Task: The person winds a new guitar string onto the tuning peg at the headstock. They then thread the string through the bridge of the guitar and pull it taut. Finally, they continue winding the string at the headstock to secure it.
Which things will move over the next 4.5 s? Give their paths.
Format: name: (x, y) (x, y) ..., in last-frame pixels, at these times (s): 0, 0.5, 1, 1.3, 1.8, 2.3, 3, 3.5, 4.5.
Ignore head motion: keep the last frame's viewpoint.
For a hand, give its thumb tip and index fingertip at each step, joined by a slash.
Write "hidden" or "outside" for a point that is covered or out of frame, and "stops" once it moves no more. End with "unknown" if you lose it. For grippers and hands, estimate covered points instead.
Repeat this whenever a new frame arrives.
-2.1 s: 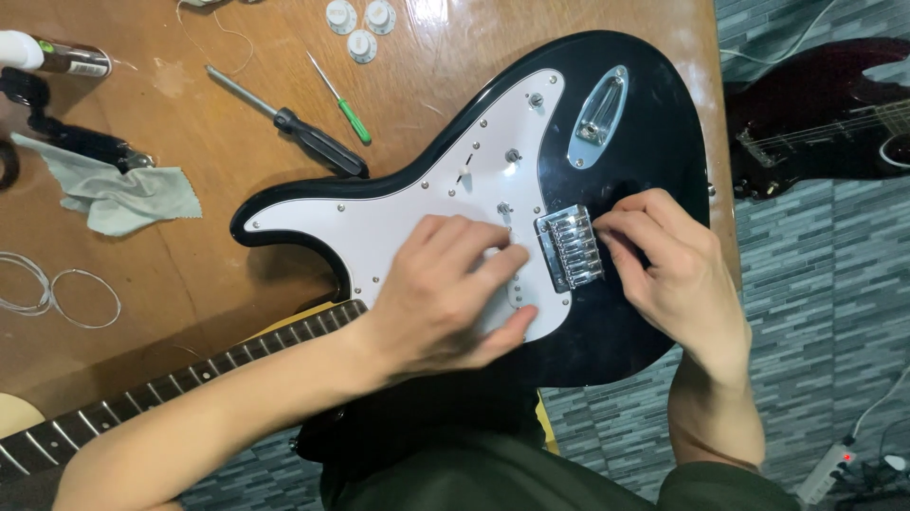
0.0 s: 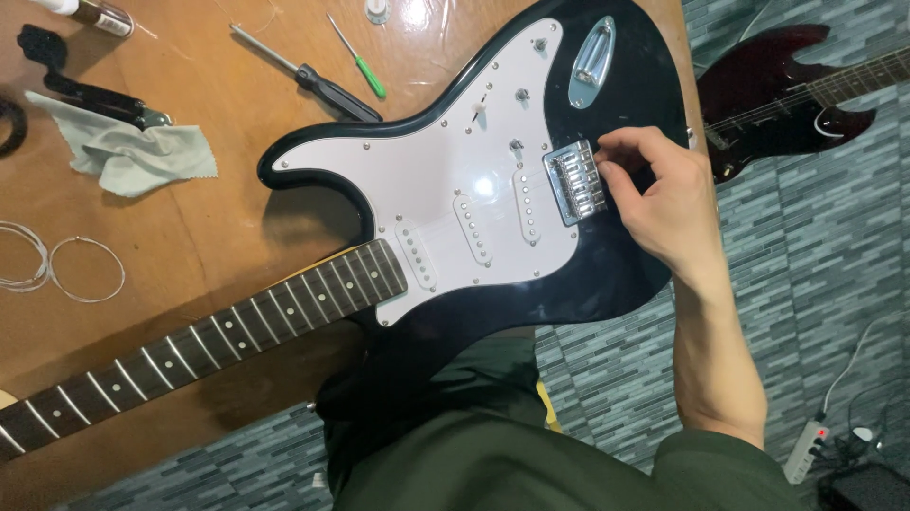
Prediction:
thin guitar string: (594, 159) (559, 171) (502, 211) (47, 335) outside outside outside outside outside
right hand: (605, 161)/(596, 142) (567, 182)/(565, 167) (506, 204)/(507, 210) (310, 270)/(302, 273) outside outside outside outside outside

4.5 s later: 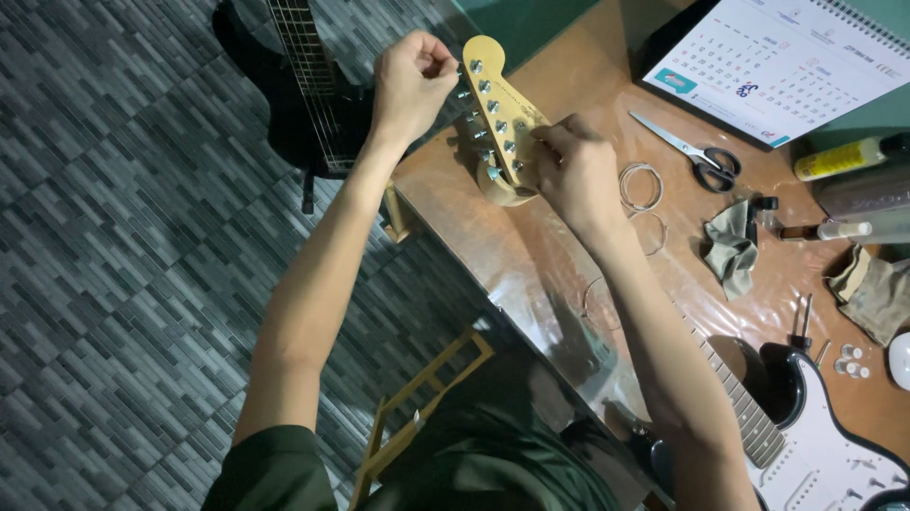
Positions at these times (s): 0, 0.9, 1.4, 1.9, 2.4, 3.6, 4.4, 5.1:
thin guitar string: (512, 114) (510, 116) (511, 118) (546, 150) (562, 169) (566, 172) stops
left hand: (450, 66)/(451, 65) (465, 78)/(465, 53) (463, 70)/(465, 69) (461, 69)/(465, 69) (456, 65)/(460, 65) (433, 91)/(439, 53) (467, 104)/(470, 99) (474, 99)/(468, 96)
right hand: (544, 148)/(534, 139) (524, 153)/(533, 149) (525, 153)/(530, 144) (570, 182)/(571, 172) (607, 202)/(584, 190) (561, 217)/(573, 179) stops

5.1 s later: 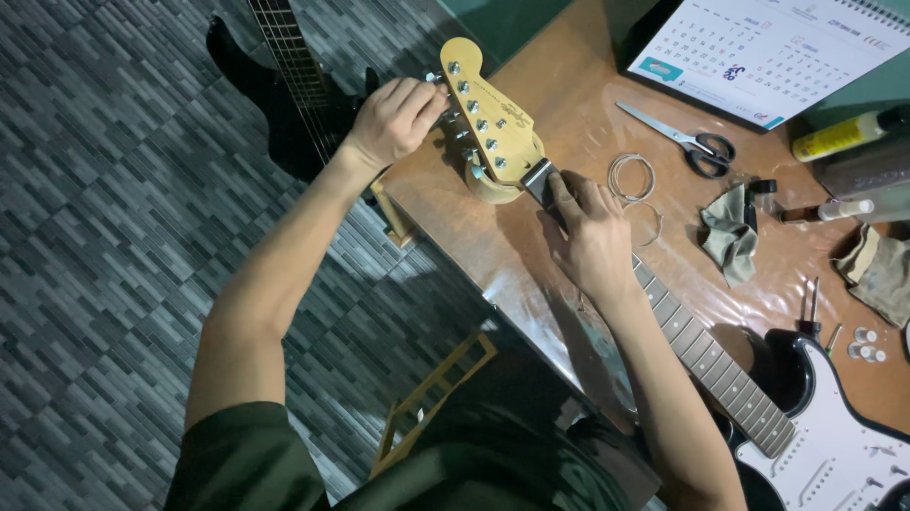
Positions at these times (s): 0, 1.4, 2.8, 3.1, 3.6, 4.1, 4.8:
black string winder: (751, 203) (751, 203) hidden hidden (749, 16) (429, 92) (435, 100)
left hand: (447, 99)/(440, 95) (436, 94)/(436, 99) (747, 203)/(736, 200) (802, 203)/(786, 194) (756, 59)/(776, 25) (420, 86)/(406, 122) (430, 102)/(412, 121)

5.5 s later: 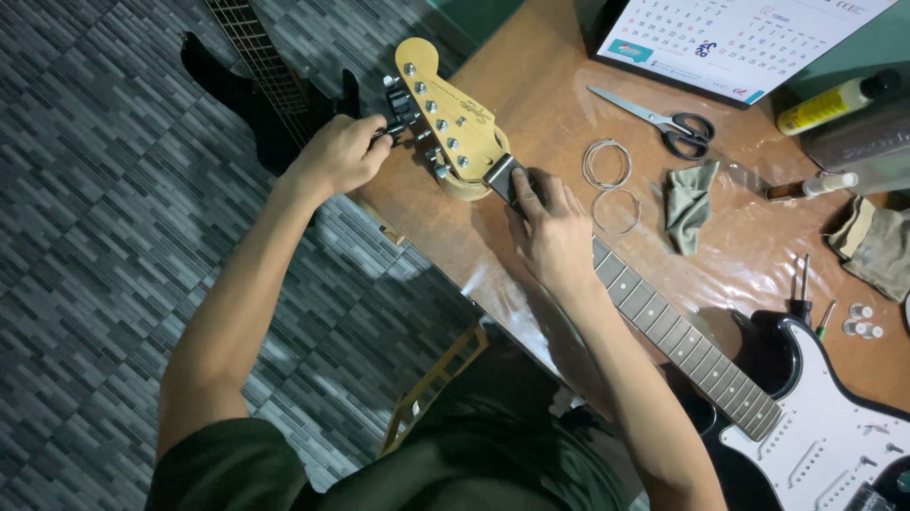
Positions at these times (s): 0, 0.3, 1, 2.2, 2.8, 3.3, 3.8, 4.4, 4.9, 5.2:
black string winder: (398, 114) (389, 97) (393, 99) (400, 107) (390, 94) (392, 96) (402, 113) (392, 101) (398, 109) (395, 108)
left hand: (386, 139)/(373, 155) (373, 102)/(360, 122) (377, 118)/(368, 126) (388, 125)/(378, 149) (374, 100)/(364, 127) (378, 109)/(371, 116) (394, 135)/(379, 157) (375, 109)/(370, 121) (384, 128)/(377, 116) (386, 129)/(379, 126)

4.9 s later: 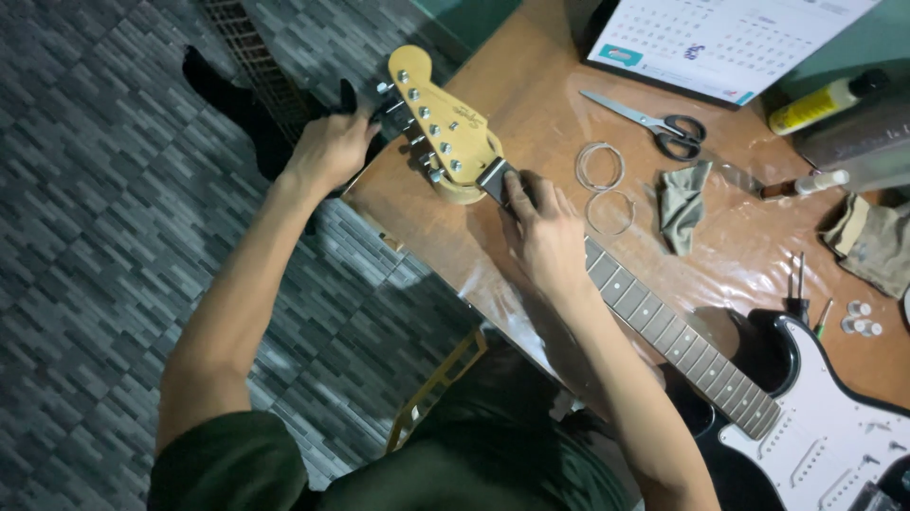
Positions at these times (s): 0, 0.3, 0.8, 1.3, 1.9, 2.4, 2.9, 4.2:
black string winder: (391, 114) (387, 112) (388, 110) (392, 115) (377, 103) (364, 104) (353, 105) (383, 104)
thin guitar string: (502, 165) (503, 163) (505, 161) (503, 164) (482, 152) hidden hidden (580, 234)
left hand: (377, 132)/(370, 120) (379, 133)/(372, 130) (379, 130)/(370, 132) (391, 140)/(382, 146) (362, 112)/(358, 119) unknown
right hand: (505, 208)/(508, 174) (504, 207)/(507, 172) (505, 207)/(508, 172) (505, 208)/(509, 169) (475, 211)/(478, 154) (625, 340)/(673, 309) (761, 438)/(804, 433) (726, 385)/(756, 379)

